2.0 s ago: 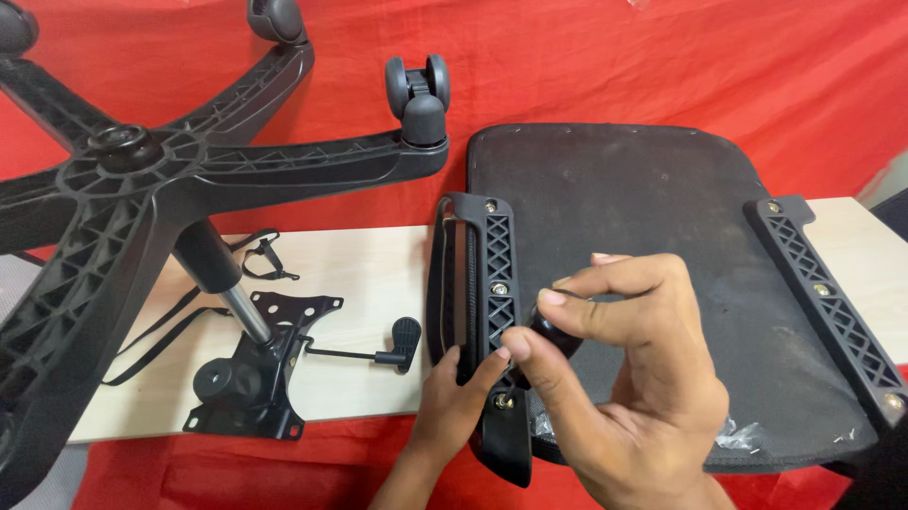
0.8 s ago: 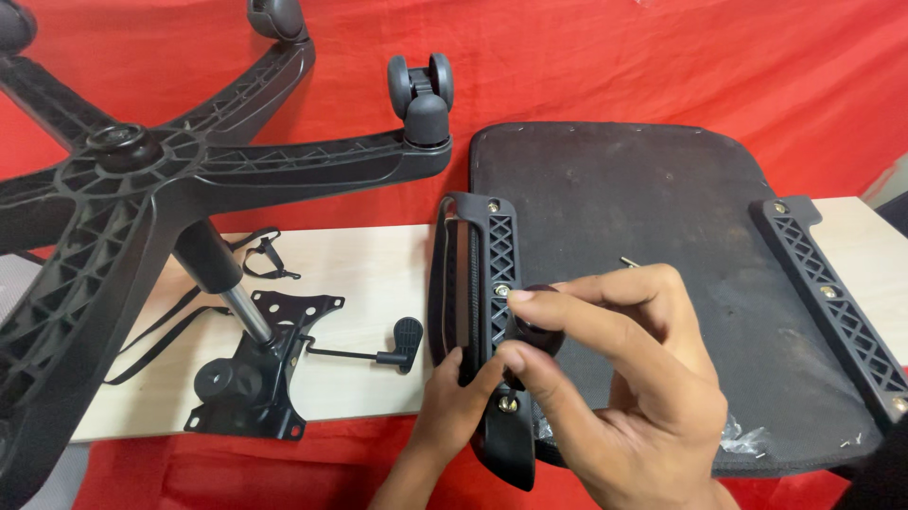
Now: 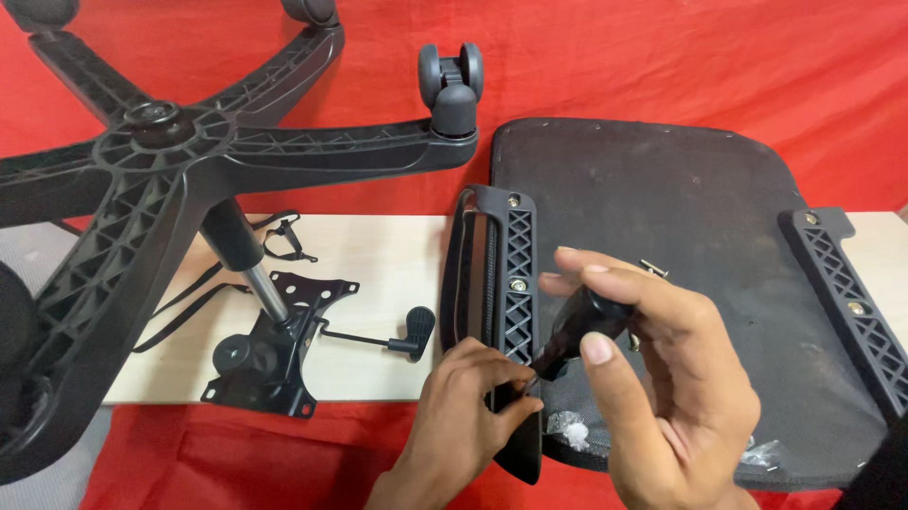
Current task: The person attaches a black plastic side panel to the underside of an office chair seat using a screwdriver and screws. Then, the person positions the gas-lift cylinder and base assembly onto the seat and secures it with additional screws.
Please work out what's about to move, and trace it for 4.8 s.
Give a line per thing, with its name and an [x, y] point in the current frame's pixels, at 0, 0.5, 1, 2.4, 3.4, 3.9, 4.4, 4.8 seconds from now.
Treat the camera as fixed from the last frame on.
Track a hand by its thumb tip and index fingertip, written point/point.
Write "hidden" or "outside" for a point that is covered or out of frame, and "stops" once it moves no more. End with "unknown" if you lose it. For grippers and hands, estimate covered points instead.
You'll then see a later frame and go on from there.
black-handled screwdriver: [570, 334] [551, 327] [555, 324] [542, 313] [544, 312] [529, 317] [542, 310] [541, 314]
right hand: [589, 341]/[606, 277] [586, 336]/[587, 278] [542, 326]/[583, 281] [563, 309]/[576, 282] [518, 328]/[542, 275] [551, 322]/[546, 267] [534, 331]/[560, 279] [527, 333]/[557, 288]

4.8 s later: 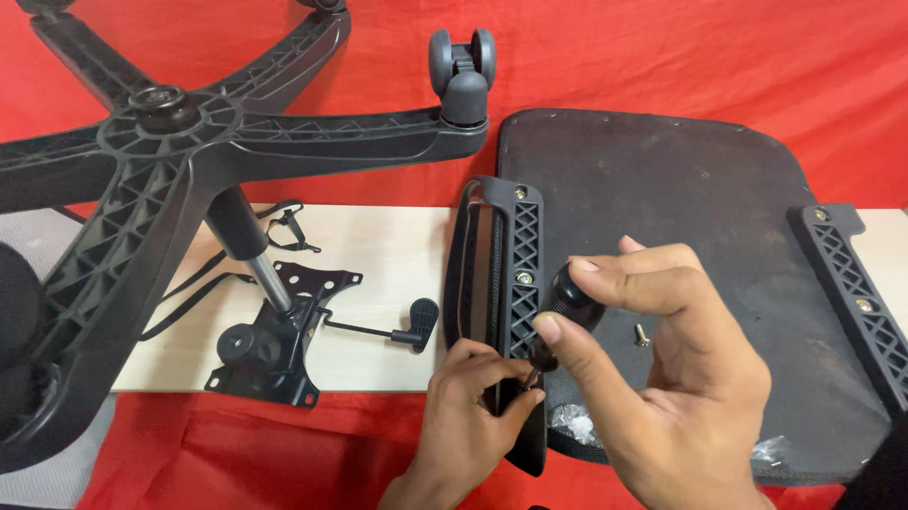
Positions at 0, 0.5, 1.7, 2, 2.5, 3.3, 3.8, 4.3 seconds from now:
right hand: [550, 328]/[582, 283] [572, 328]/[587, 273] [622, 310]/[610, 275] [571, 317]/[599, 290] [581, 319]/[589, 289] [547, 321]/[585, 288] [569, 312]/[601, 278] [593, 319]/[600, 285]

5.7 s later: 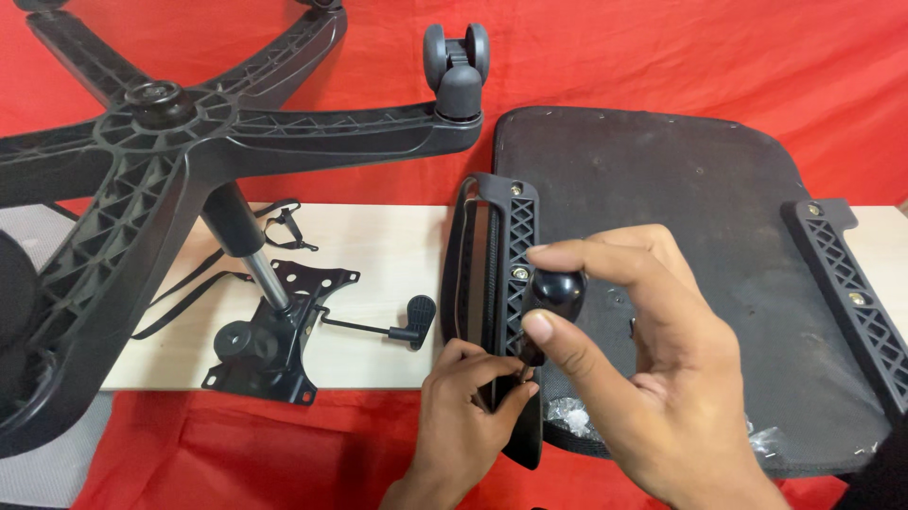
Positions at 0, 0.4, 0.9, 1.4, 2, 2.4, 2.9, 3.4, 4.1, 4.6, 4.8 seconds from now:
black-handled screwdriver: [548, 305] [582, 305] [576, 304] [575, 299] [574, 314] [570, 318] [569, 309] stops
left hand: [533, 390]/[524, 369] [535, 391]/[529, 363] [538, 395]/[532, 368] [534, 395]/[529, 363] [538, 392]/[532, 366] [539, 392]/[532, 366] [541, 393]/[535, 367] [540, 394]/[534, 367] [540, 394]/[534, 366] [536, 389]/[530, 357] [533, 388]/[493, 325]
right hand: [535, 332]/[545, 268] [553, 316]/[613, 269] [555, 317]/[599, 279] [568, 304]/[610, 284] [585, 306]/[605, 258] [576, 292]/[603, 267] [585, 291]/[610, 266] [587, 292]/[619, 276] [570, 302]/[607, 260] [589, 294]/[608, 263] [577, 308]/[614, 272]

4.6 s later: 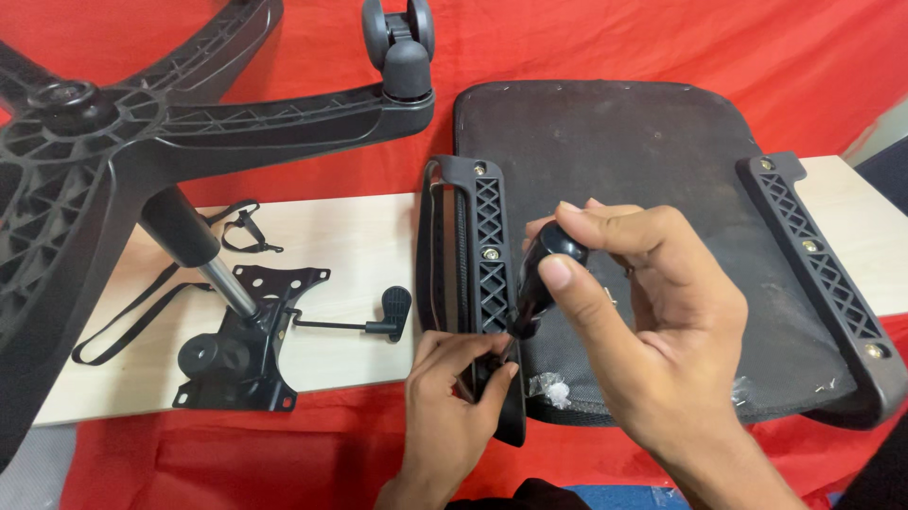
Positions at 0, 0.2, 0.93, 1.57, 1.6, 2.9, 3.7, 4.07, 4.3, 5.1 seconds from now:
left hand: [512, 369]/[503, 338] [508, 368]/[463, 309] [515, 378]/[478, 334] [513, 375]/[483, 336] [513, 374]/[484, 336] [518, 380]/[485, 340] [517, 380]/[489, 339] [514, 380]/[482, 336] stops
right hand: [550, 269]/[567, 235] [540, 285]/[574, 244] [544, 291]/[589, 254] [579, 277]/[580, 237] [574, 276]/[580, 236] [533, 287]/[564, 229] [580, 281]/[574, 233] [554, 277]/[568, 235] [567, 277]/[571, 237] [555, 287]/[588, 252]

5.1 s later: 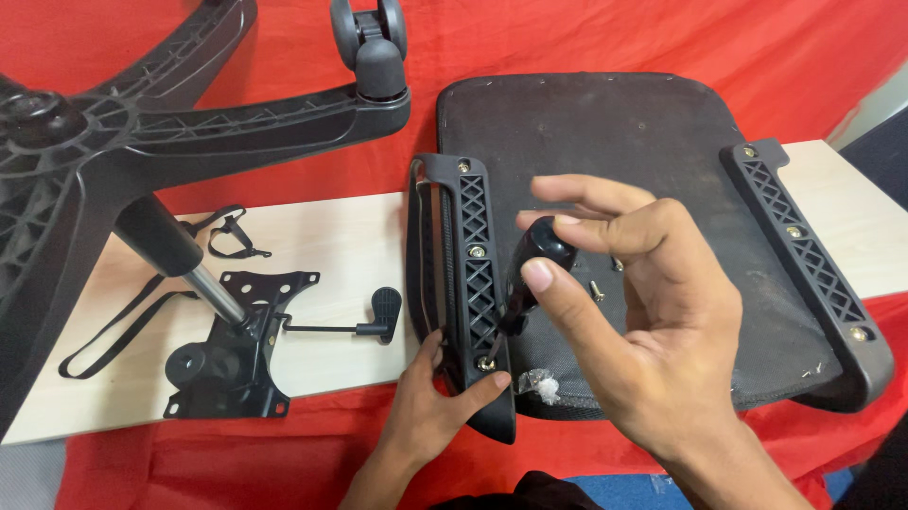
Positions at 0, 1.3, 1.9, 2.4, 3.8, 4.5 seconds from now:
black-handled screwdriver: [528, 276] [537, 262] [537, 267] [558, 269] [540, 264] [539, 280]
right hand: [541, 283]/[573, 247] [525, 263]/[564, 221] [530, 267]/[568, 237] [566, 225]/[609, 203] [530, 261]/[547, 207] [550, 273]/[555, 219]

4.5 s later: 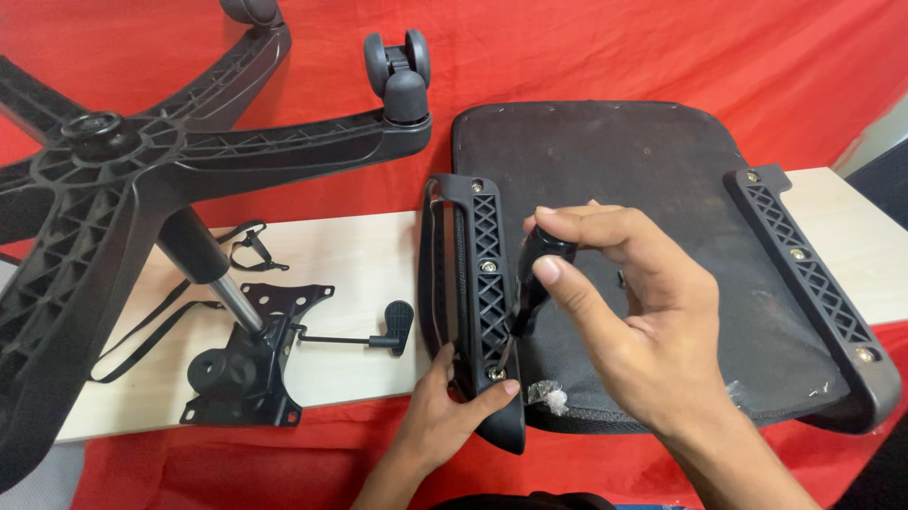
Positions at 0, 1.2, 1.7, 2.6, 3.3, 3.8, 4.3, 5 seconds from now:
black-handled screwdriver: [533, 283] [543, 291] [535, 294] [521, 288] [523, 299] [530, 277] [546, 293] [536, 306]
left hand: [512, 386]/[487, 345] [515, 389]/[487, 348] [511, 386]/[487, 352] [512, 386]/[484, 352] [520, 382]/[499, 353] [514, 369]/[497, 357] [523, 381]/[509, 350] [511, 362]/[507, 350]
right hand: [543, 277]/[547, 229] [530, 279]/[564, 250] [543, 285]/[563, 259] [519, 293]/[503, 237] [481, 330]/[520, 257] [499, 300]/[534, 225] [529, 296]/[538, 251] [554, 256]/[484, 245]

